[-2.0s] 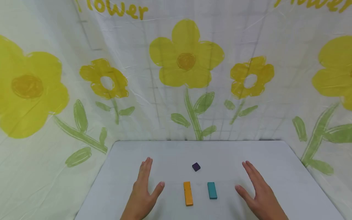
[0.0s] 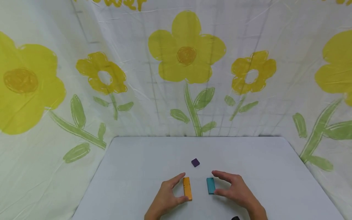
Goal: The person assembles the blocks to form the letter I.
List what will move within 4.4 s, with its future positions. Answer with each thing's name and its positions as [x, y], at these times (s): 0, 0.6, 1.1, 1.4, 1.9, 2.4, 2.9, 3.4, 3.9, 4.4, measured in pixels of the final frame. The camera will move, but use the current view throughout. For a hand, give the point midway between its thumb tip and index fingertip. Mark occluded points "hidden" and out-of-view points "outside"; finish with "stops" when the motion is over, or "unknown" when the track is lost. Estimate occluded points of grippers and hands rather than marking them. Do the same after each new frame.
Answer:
long orange block: [188, 189] [188, 189] [188, 189] [188, 189] [188, 188] [188, 188] [190, 182] [196, 180] stops
teal rectangular block: [211, 186] [211, 186] [211, 185] [211, 185] [211, 185] [212, 185] [213, 185] [210, 193] [203, 203] [201, 205]
left hand: [186, 185] [187, 188] [187, 188] [187, 188] [187, 189] [187, 188] [189, 182] [195, 180] [196, 181] [195, 178]
right hand: [210, 181] [208, 184] [208, 184] [208, 185] [209, 184] [210, 183] [211, 183] [209, 192] [200, 200] [197, 204]

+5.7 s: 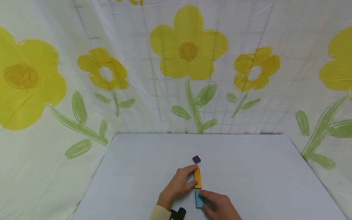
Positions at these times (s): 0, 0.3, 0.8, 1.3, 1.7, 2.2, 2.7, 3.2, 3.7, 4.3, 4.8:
right hand: [197, 201] [196, 200] [196, 199] [196, 199] [196, 199] [197, 200] [197, 200] [196, 199] [196, 200] [197, 199] [203, 188]

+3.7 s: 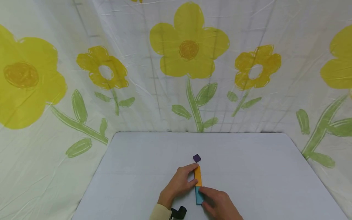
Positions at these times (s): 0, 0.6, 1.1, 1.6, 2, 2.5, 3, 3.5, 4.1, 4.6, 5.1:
left hand: [196, 173] [196, 173] [195, 176] [199, 184] [200, 186] unknown
right hand: [197, 198] [197, 198] [204, 187] [210, 175] [210, 168] [210, 160] [208, 153] [202, 153] [197, 156] [194, 157] [194, 157]

